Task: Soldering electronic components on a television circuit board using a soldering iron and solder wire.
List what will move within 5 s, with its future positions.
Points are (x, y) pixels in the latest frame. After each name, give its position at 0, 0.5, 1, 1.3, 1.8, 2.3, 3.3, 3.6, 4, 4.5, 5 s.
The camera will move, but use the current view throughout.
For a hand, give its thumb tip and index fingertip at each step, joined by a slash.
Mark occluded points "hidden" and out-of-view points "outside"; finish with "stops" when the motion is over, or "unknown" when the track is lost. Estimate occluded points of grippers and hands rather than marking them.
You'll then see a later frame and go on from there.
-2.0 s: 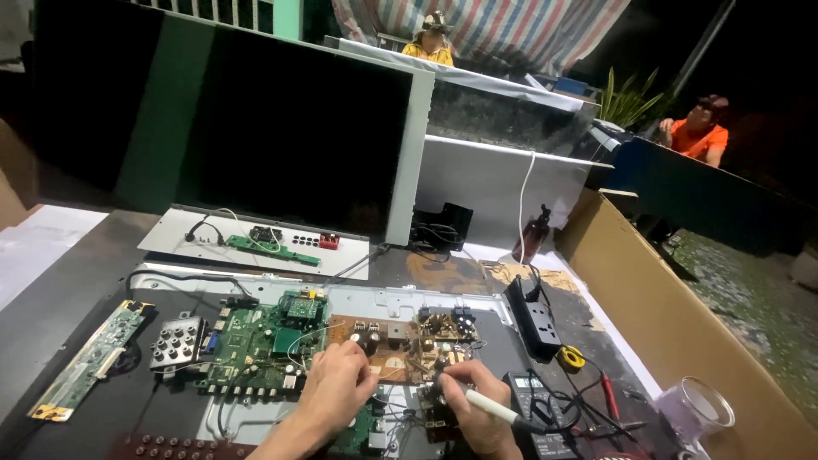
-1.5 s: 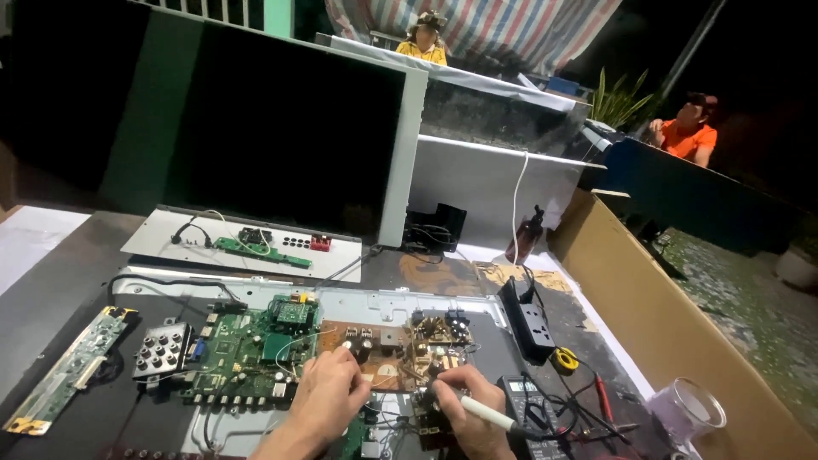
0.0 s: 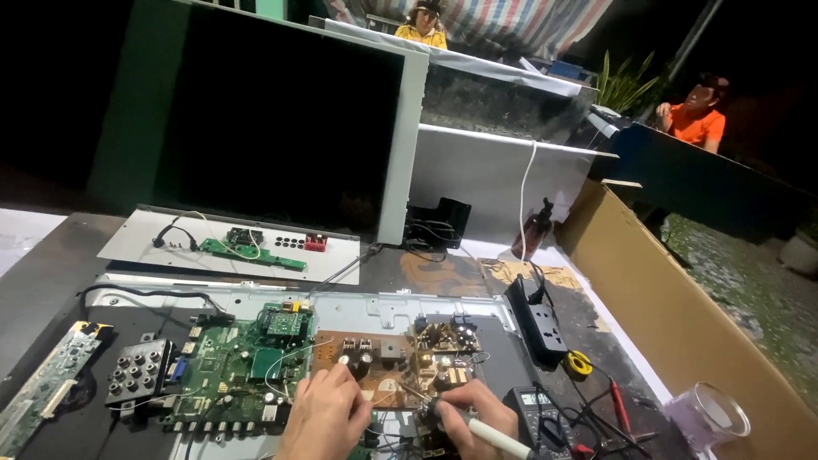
left hand: (369, 402)/(357, 411) (367, 401)/(355, 409) (367, 401)/(355, 412) (367, 402)/(356, 412) (366, 402)/(354, 412) (365, 402)/(354, 411) (366, 402)/(355, 412) (366, 401)/(354, 412) (368, 396)/(357, 408) (344, 382)/(339, 360) (353, 376)/(349, 356)
right hand: (441, 402)/(440, 406) (448, 400)/(444, 406) (452, 399)/(449, 412) (458, 399)/(453, 406) (454, 398)/(451, 409) (450, 400)/(447, 410) (448, 401)/(445, 408) (446, 400)/(445, 407) (449, 398)/(445, 405) (447, 399)/(444, 406) (441, 400)/(441, 401)

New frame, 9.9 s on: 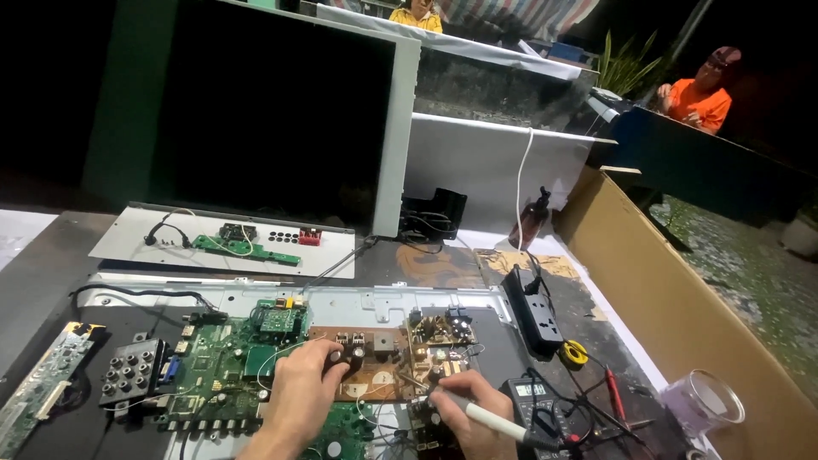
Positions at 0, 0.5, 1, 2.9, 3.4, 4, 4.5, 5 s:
white-handled soldering iron: (478, 414) (479, 405) (486, 393) stops
right hand: (435, 394)/(438, 387) (432, 401)/(443, 385) (445, 384)/(450, 381) stops

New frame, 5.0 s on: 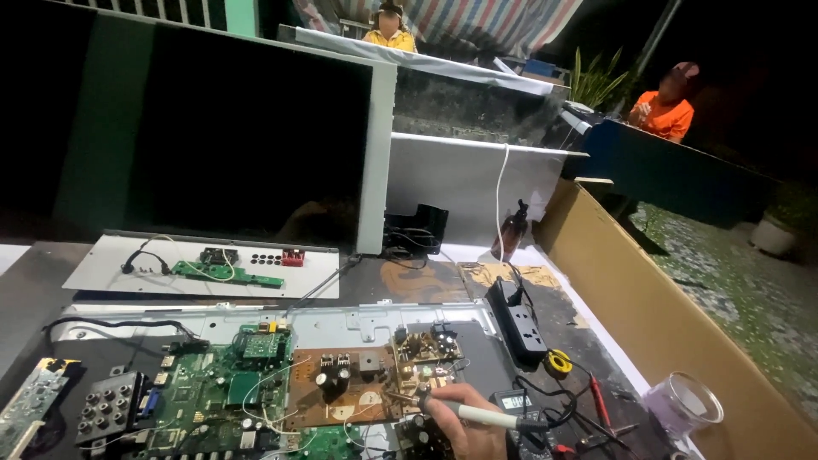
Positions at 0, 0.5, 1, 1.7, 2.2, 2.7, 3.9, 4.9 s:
left hand: outside (313, 404)/(305, 396) (324, 400)/(328, 372) stops

